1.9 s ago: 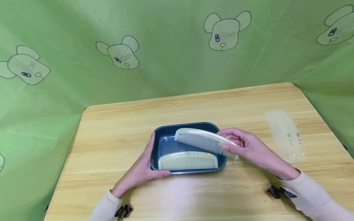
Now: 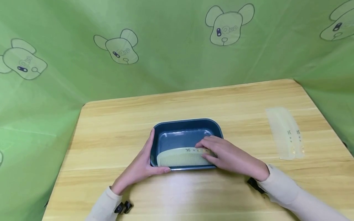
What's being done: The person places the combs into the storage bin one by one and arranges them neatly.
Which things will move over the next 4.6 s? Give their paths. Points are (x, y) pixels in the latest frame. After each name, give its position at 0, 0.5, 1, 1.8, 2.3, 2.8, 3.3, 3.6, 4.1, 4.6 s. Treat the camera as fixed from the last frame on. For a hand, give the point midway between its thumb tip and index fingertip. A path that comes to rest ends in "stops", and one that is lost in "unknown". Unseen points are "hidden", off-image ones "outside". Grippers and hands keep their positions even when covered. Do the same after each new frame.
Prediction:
pale translucent comb: (282, 133) (282, 133) (282, 133) (282, 133) (282, 133) (282, 133) (276, 132) (274, 131) (272, 128) (266, 126)
right hand: (207, 151) (206, 152) (215, 141) (260, 123) (280, 124) (292, 129) (292, 132) (289, 130) (288, 127) (282, 127)

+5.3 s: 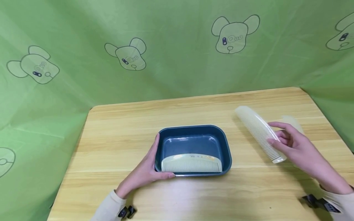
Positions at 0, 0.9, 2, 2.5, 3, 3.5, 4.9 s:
pale translucent comb: (261, 133) (220, 142) (197, 159) (193, 161) stops
right hand: (275, 132) (238, 140) (213, 151) (209, 153) (207, 155) (207, 158) (256, 136)

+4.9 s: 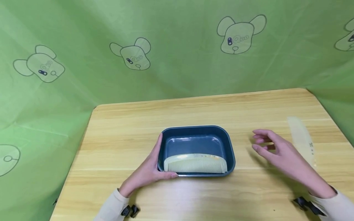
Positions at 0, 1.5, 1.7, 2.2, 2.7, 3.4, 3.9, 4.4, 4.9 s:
pale translucent comb: (303, 142) (303, 142) (301, 143) (302, 142) (299, 136) (286, 135) (274, 130) (262, 131) (247, 136)
right hand: (260, 138) (304, 140) (307, 140) (311, 139) (309, 134) (297, 130) (286, 128) (275, 129) (261, 133)

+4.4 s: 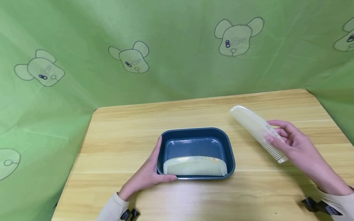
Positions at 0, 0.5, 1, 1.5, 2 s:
pale translucent comb: (260, 133) (245, 138) (225, 146) (210, 155) (199, 165)
right hand: (274, 131) (260, 135) (242, 141) (227, 150) (218, 157)

